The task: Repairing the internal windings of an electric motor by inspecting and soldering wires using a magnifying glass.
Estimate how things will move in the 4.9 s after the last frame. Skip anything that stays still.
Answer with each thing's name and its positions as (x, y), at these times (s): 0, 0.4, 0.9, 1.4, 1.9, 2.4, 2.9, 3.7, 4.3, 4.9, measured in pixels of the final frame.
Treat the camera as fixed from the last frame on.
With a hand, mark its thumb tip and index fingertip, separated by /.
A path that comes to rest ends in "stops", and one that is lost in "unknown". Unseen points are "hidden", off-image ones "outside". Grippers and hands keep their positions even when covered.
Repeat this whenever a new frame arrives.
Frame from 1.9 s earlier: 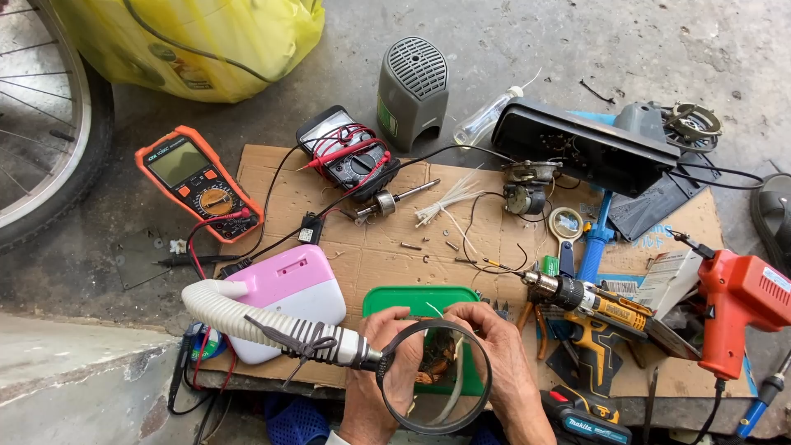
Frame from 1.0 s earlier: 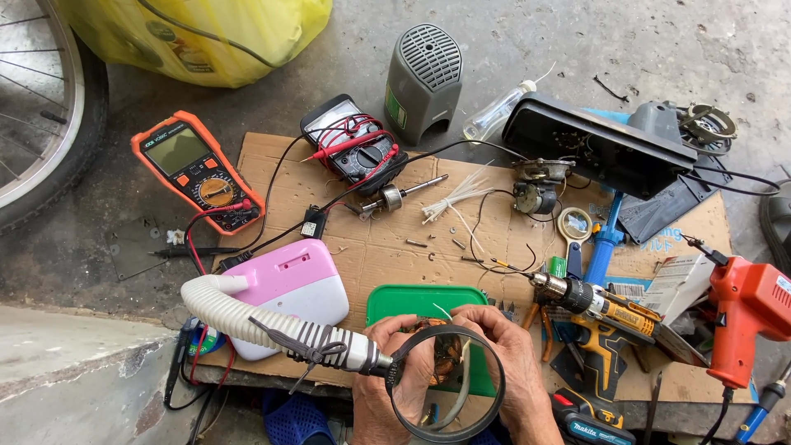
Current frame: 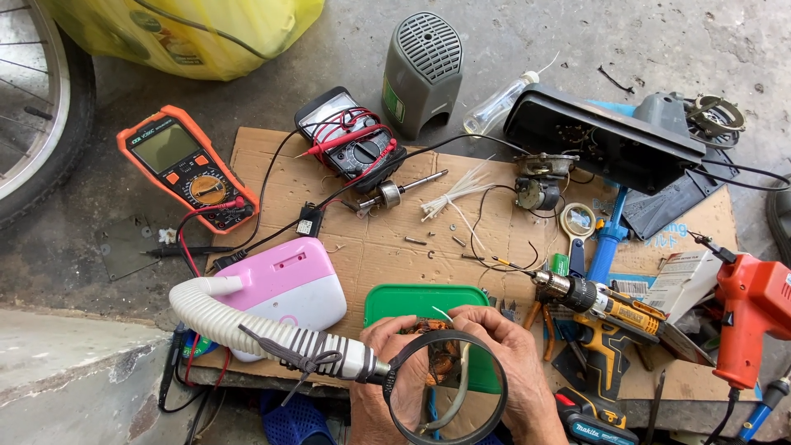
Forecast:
motor stator with copper windings: (441, 354) (441, 354) (440, 352) (432, 355) (434, 353) (429, 352) (437, 346) (441, 375) (440, 360) (442, 356)
left hand: (418, 348)/(428, 343) (418, 347)/(431, 337) (415, 348)/(429, 336) (400, 334)/(411, 318) (418, 323)/(428, 318) (390, 330)/(395, 312) (394, 355)/(394, 334) (415, 356)/(411, 326) (416, 346)/(425, 321) (423, 341)/(431, 329)
right hand: (457, 320)/(451, 323) (457, 320)/(451, 319) (459, 319)/(451, 318) (457, 319)/(451, 321) (456, 319)/(450, 323) (510, 321)/(491, 326) (495, 401)/(492, 371) (453, 349)/(440, 318) (456, 336)/(438, 330) (464, 340)/(460, 311)

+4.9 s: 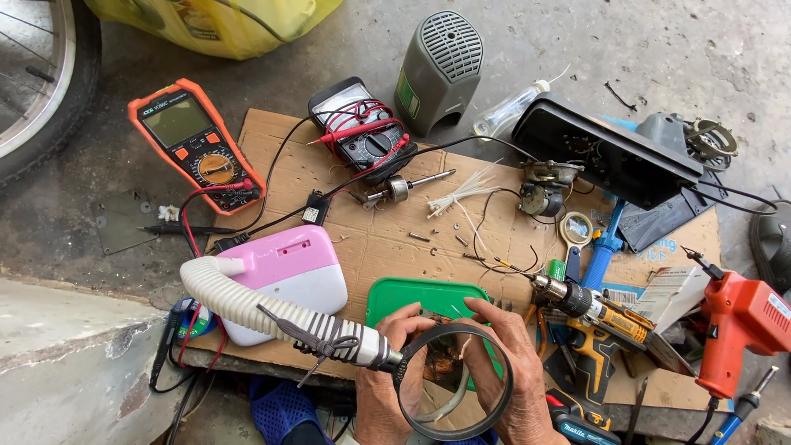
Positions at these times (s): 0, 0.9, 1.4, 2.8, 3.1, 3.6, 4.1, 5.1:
left hand: (425, 338)/(433, 326) (442, 343)/(445, 336) (436, 339)/(428, 320) (439, 335)/(421, 312) (442, 338)/(424, 313) (434, 339)/(423, 314) (441, 341)/(424, 315) (442, 341)/(424, 315)
right hand: (466, 338)/(462, 310) (471, 311)/(463, 321) (461, 320)/(460, 328) (465, 317)/(461, 308) (466, 315)/(461, 305) (463, 316)/(460, 303) (455, 316)/(451, 315) (454, 317)/(454, 320)

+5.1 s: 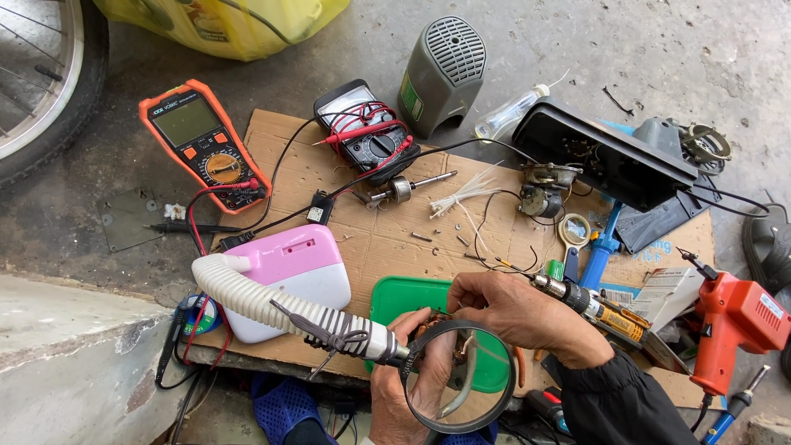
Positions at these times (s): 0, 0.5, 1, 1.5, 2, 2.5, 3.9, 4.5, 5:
left hand: (446, 337)/(428, 311) (450, 339)/(432, 312) (451, 342)/(431, 313) (451, 341)/(429, 312) (411, 323)/(419, 309) (420, 351)/(424, 313) (419, 349)/(433, 314) (417, 349)/(429, 310) (423, 343)/(437, 323)
right hand: (457, 315)/(456, 318) (459, 315)/(464, 319) (462, 316)/(468, 320) (447, 313)/(466, 322) (447, 312)/(467, 321) (441, 309)/(464, 320) (449, 309)/(457, 312) (448, 311)/(452, 317) (449, 317)/(445, 314)

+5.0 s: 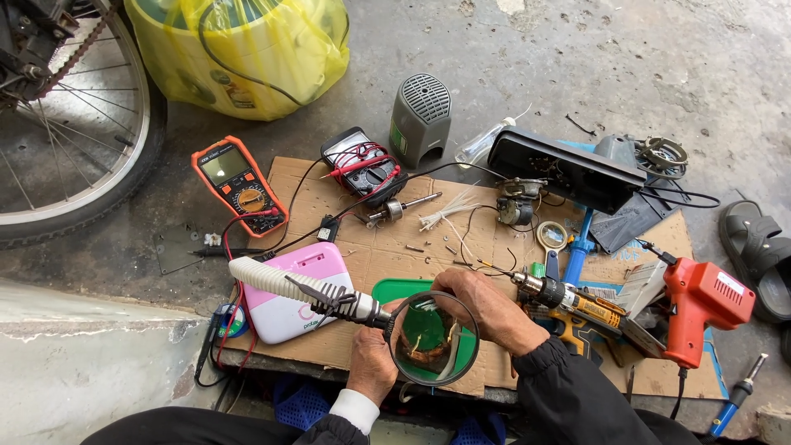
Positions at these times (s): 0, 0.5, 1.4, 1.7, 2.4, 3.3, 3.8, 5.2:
left hand: (412, 325)/(425, 309) (413, 320)/(417, 303) (419, 308)/(423, 302) (419, 312)/(424, 306) (416, 312)/(422, 303) (430, 304)/(427, 301) (427, 307)/(429, 295) (399, 324)/(387, 303)
right hand: (429, 298)/(430, 300) (426, 295)/(429, 302) (434, 293)/(439, 304) (435, 291)/(436, 306) (441, 299)/(443, 312) (446, 294)/(450, 312) (455, 292)/(447, 307) (453, 280)/(447, 285)

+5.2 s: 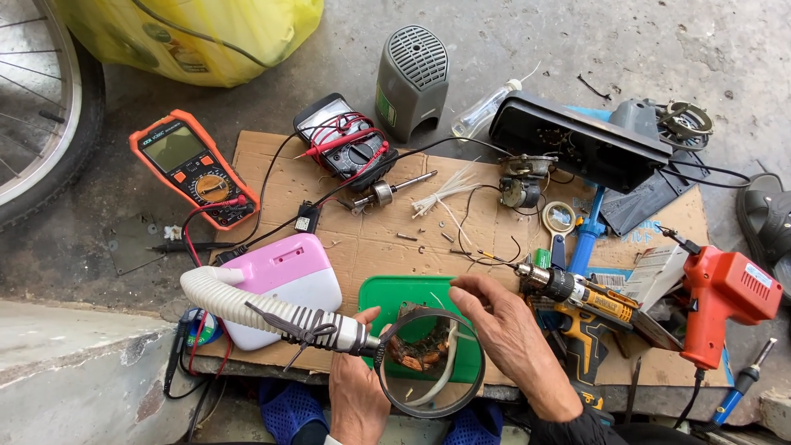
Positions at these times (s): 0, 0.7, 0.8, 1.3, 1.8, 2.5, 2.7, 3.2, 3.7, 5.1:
left hand: (391, 336)/(378, 310) (396, 324)/(400, 313) (394, 326)/(393, 311) (389, 328)/(387, 312) (403, 334)/(399, 299) (407, 340)/(403, 298) stops
right hand: (455, 291)/(446, 291) (481, 325)/(442, 311) (478, 320)/(435, 306) (460, 345)/(433, 305) (466, 354)/(467, 325) (447, 359)/(444, 320) (448, 352)/(440, 320) (436, 343)/(430, 316) (453, 343)/(448, 328) (449, 342)/(445, 322)

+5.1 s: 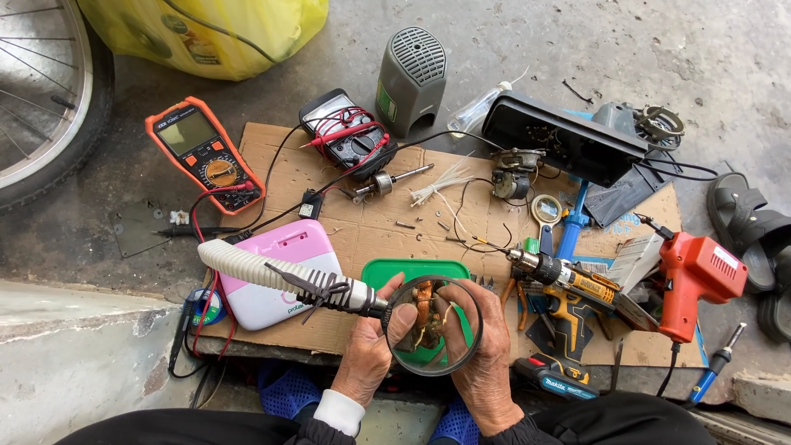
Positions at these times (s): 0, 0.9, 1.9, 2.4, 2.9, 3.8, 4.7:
left hand: (410, 309)/(404, 275) (412, 308)/(406, 275) (413, 308)/(406, 273) (414, 309)/(417, 285) (412, 311)/(408, 273) stops
right hand: (446, 309)/(443, 294) (451, 311)/(453, 287) (453, 307)/(446, 286) (458, 300)/(456, 291) (446, 307)/(450, 288) (455, 290)/(449, 281) (465, 282)/(453, 282)

